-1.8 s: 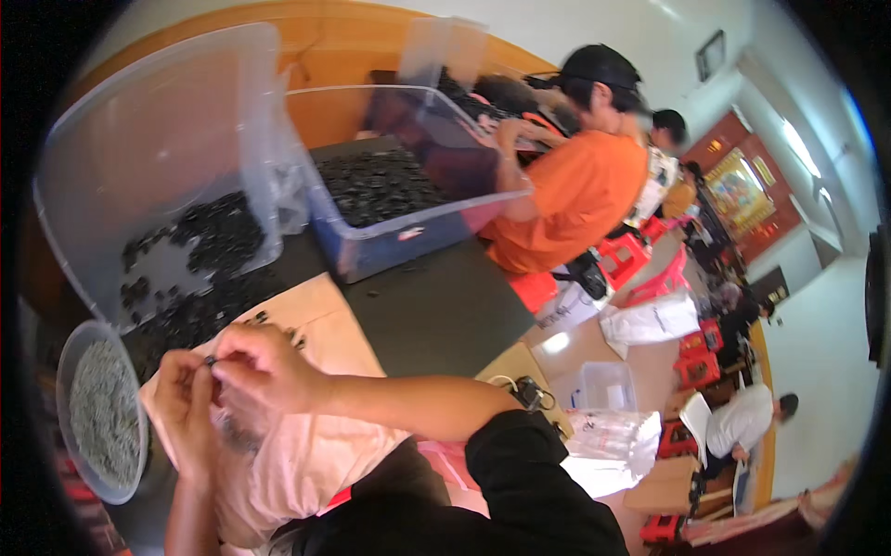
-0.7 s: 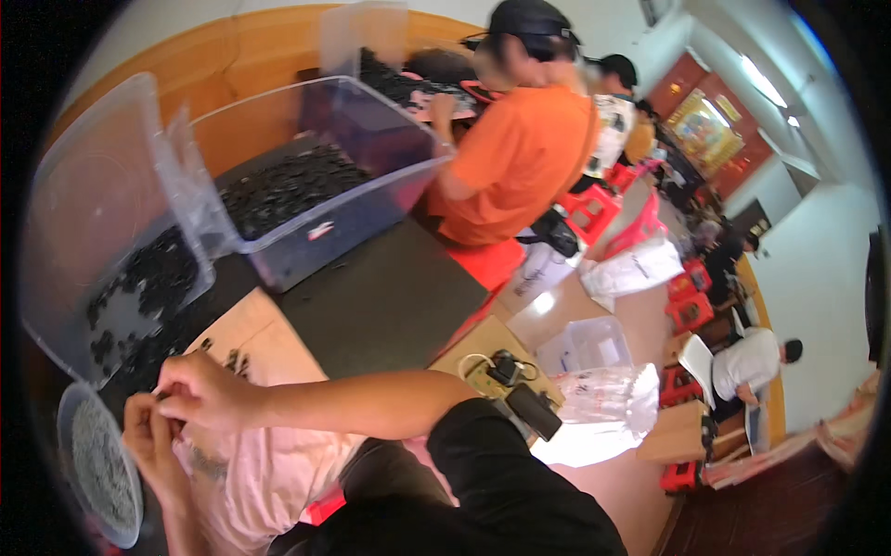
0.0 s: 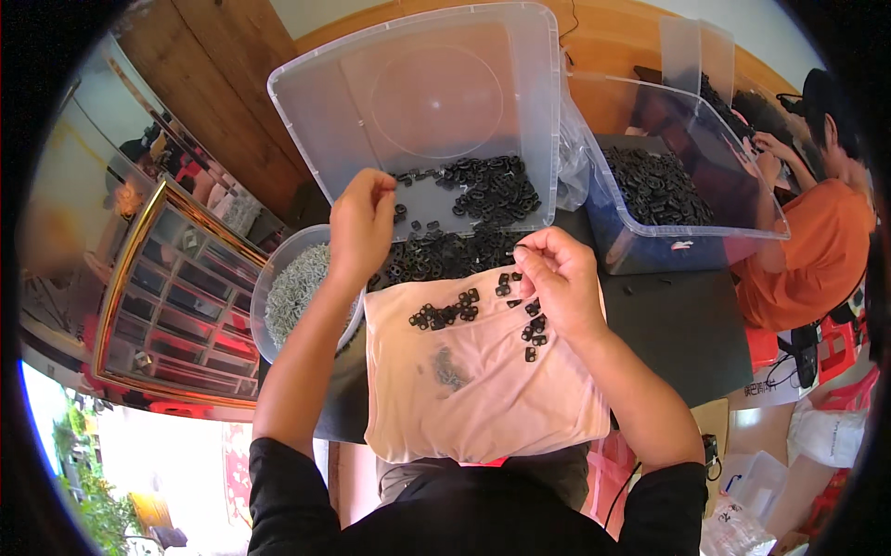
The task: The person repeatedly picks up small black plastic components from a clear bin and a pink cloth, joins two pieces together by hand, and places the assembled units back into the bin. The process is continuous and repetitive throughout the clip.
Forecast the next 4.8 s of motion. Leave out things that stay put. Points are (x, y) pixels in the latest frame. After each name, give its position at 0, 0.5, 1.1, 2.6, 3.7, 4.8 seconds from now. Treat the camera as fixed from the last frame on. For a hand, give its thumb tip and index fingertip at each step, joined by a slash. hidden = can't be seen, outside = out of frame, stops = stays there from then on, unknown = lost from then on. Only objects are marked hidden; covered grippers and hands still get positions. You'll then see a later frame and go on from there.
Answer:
small black plastic insert: (518, 247) (515, 248) (506, 250) (478, 296) (469, 307) (465, 310)
oval black plastic housing: hidden hidden (453, 264) (469, 317) (474, 323) (462, 318)
left hand: (389, 193)/(390, 188) (398, 207)/(394, 198) (452, 266)/(460, 255) (460, 322)/(460, 300) (469, 334)/(463, 312) (456, 322)/(443, 304)
right hand: (516, 252)/(520, 255) (517, 251)/(520, 255) (511, 255)/(514, 256) (488, 302)/(478, 291) (482, 310)/(473, 299) (473, 330)/(463, 301)

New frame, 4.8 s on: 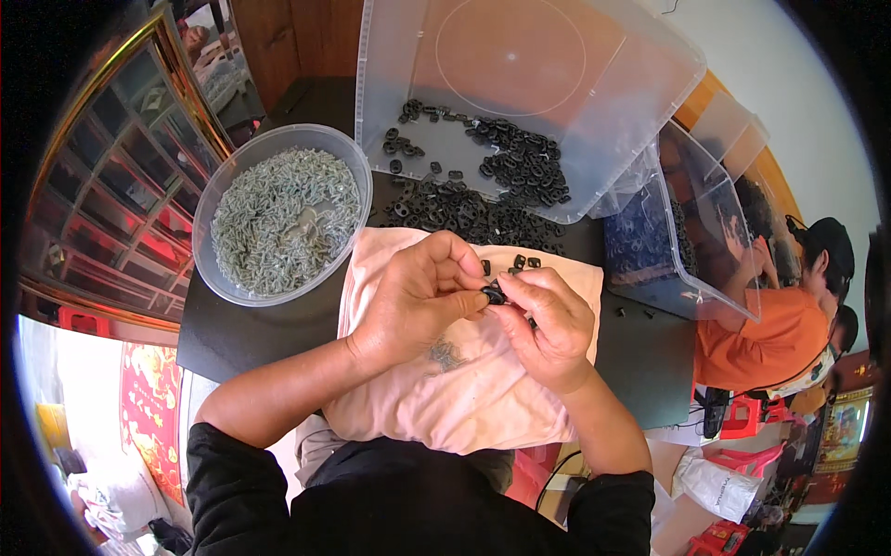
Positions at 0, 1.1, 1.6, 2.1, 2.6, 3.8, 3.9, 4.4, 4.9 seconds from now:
small black plastic insert: (515, 272) (515, 272) (515, 272) (513, 274) (512, 275) (497, 287) (495, 287) (500, 290) (503, 289)
left hand: (480, 297)/(474, 274) (447, 224)/(448, 220) (449, 245)/(449, 239) (432, 316)/(434, 309) (432, 308)/(433, 303) (485, 287)/(487, 289) stops
right hand: (493, 310)/(506, 279) (714, 234)/(733, 213) (531, 271)/(527, 263) (519, 277)/(517, 267) (515, 282)/(508, 273) (507, 298)/(503, 280) stops

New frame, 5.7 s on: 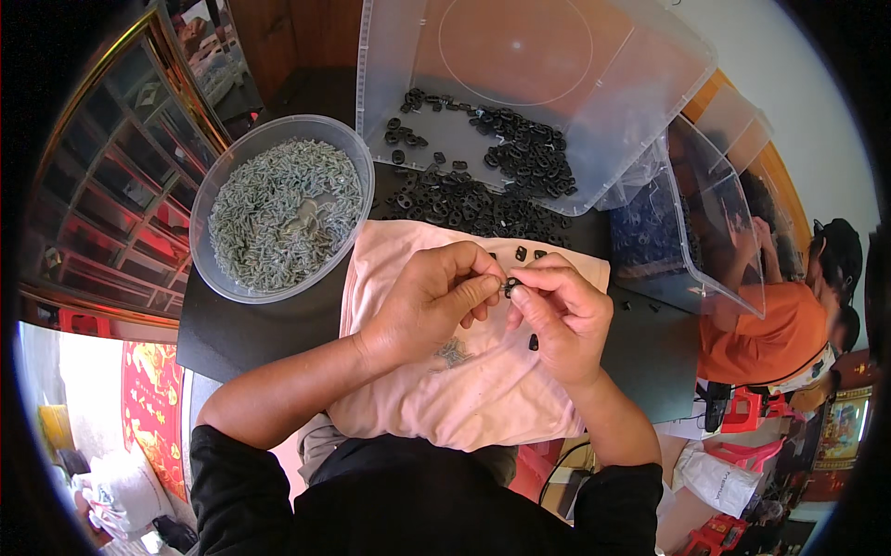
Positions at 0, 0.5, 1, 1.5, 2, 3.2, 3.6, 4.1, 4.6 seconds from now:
small black plastic insert: (511, 285) (507, 284) (497, 286) (560, 237) (563, 234) (536, 265) (527, 269) (529, 269) (518, 274)
left hand: (496, 280)/(498, 285) (495, 284)/(495, 290) (487, 290)/(485, 292) (485, 244)/(486, 237) (385, 151)/(394, 145) (502, 295)/(515, 256) (500, 300)/(506, 269) stops
right hand: (520, 293)/(516, 277) (516, 293)/(516, 275) (504, 295)/(504, 284) (561, 250)/(562, 230) (568, 241)/(566, 229) (543, 275)/(541, 258) (538, 279)/(534, 261) (538, 280)/(535, 262) (529, 281)/(526, 272)

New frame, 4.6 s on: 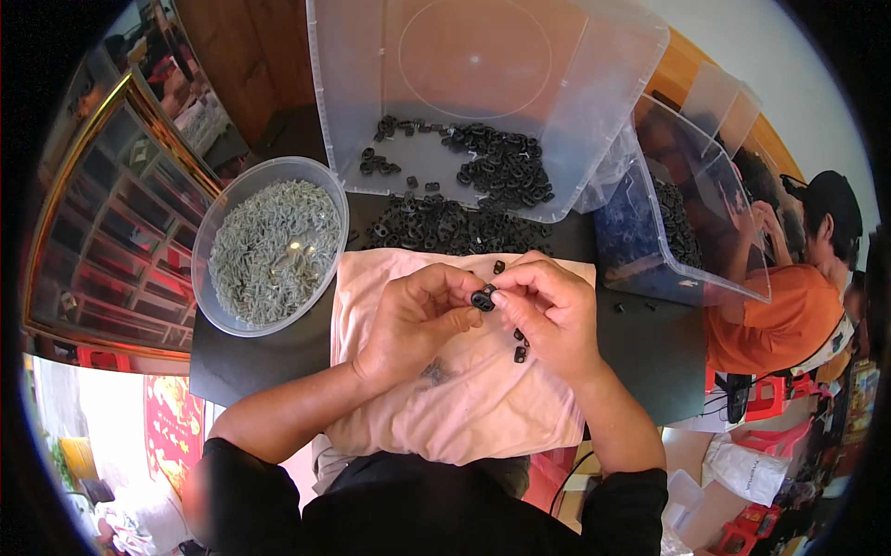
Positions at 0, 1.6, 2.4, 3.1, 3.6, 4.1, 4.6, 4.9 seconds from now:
left hand: (476, 317)/(480, 291) (465, 302)/(472, 283) (455, 273)/(463, 256) (434, 255)/(440, 249) (477, 318)/(481, 311) (402, 216)/(405, 212) (403, 211)/(403, 208) (428, 222)/(423, 223)
right hand: (502, 296)/(497, 287) (483, 309)/(480, 287) (614, 259)/(631, 230) (520, 310)/(514, 298) (519, 295)/(517, 285) (510, 289)/(510, 280) (510, 278)/(516, 275) (510, 277)/(508, 277)

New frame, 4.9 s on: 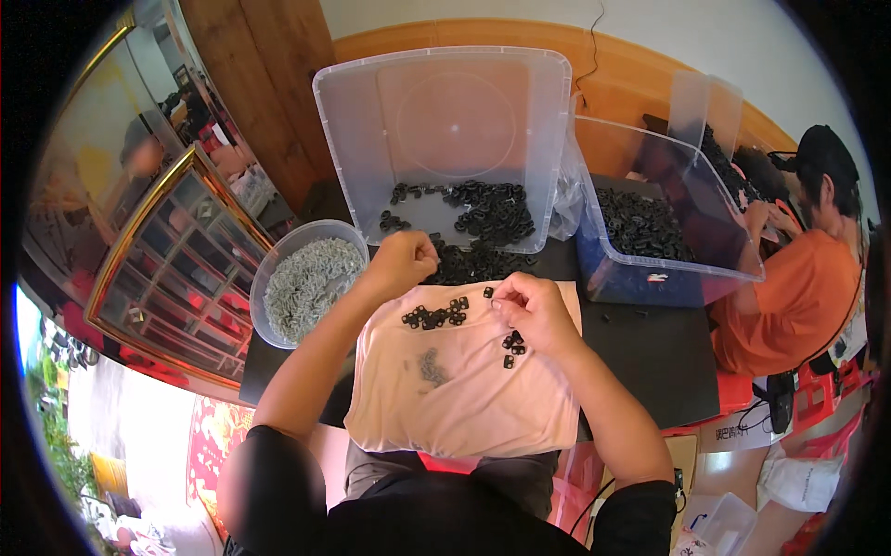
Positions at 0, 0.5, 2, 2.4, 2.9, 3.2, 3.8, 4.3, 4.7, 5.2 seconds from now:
small black plastic insert: (492, 309) (489, 309) hidden (477, 317) (484, 322) (479, 318) stops
left hand: (430, 264)/(427, 265) (453, 309)/(453, 309) (466, 329)/(468, 329) (466, 328)/(462, 330) (467, 331)/(461, 333) (470, 333)/(463, 335) stops
right hand: (498, 301)/(496, 301) (493, 313)/(486, 303) (483, 331)/(483, 327) (484, 331)/(481, 317) (491, 323)/(495, 320) (490, 322)/(489, 315) (488, 323)/(489, 324) (487, 322)/(489, 323) (485, 323)/(486, 324) (480, 327)/(482, 329)

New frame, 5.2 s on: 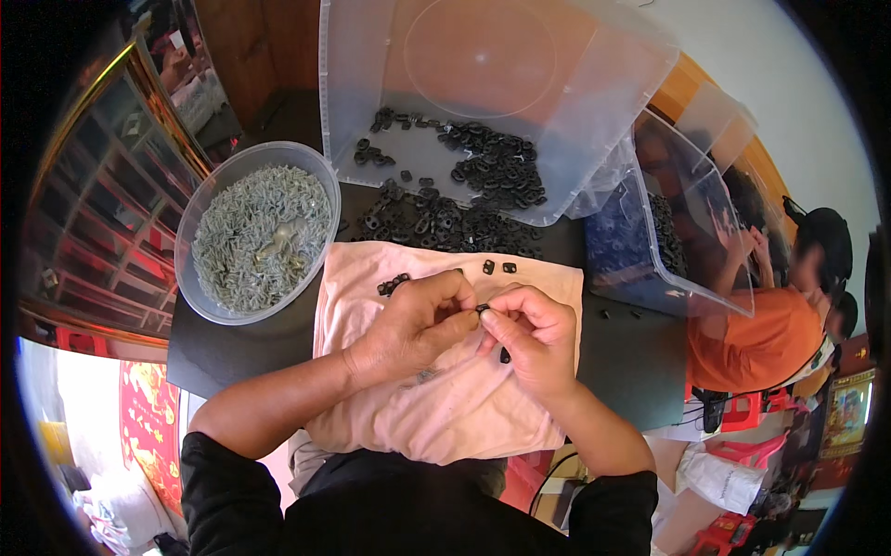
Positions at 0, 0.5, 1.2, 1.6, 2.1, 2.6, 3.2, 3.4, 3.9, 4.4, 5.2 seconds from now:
small black plastic insert: (483, 309) (549, 252) (538, 250) (537, 251) (519, 289) (495, 323) (506, 310) (501, 313) (494, 317) (485, 314) (468, 321)
oval black plastic housing: hidden hidden hidden hidden (466, 306) (474, 319) (475, 321) (476, 325) (477, 328) (477, 323) (462, 325)
left hand: (473, 320)/(468, 317) (394, 199)/(398, 196) (443, 162)/(435, 153) (450, 177)/(442, 164) (459, 309)/(462, 297) (466, 331)/(469, 320) (469, 333)/(476, 331) (469, 335)/(479, 331) (474, 338)/(483, 336) (472, 328)/(482, 335) (454, 328)/(469, 330)
right hand: (487, 315)/(489, 316) (555, 259)/(550, 248) (547, 255)/(542, 248) (545, 254)/(539, 248) (531, 294)/(527, 282) (504, 325)/(499, 316) (515, 318)/(515, 303) (511, 322)/(513, 308) (509, 324)/(506, 310) (499, 322)/(497, 304) (473, 341)/(479, 311)

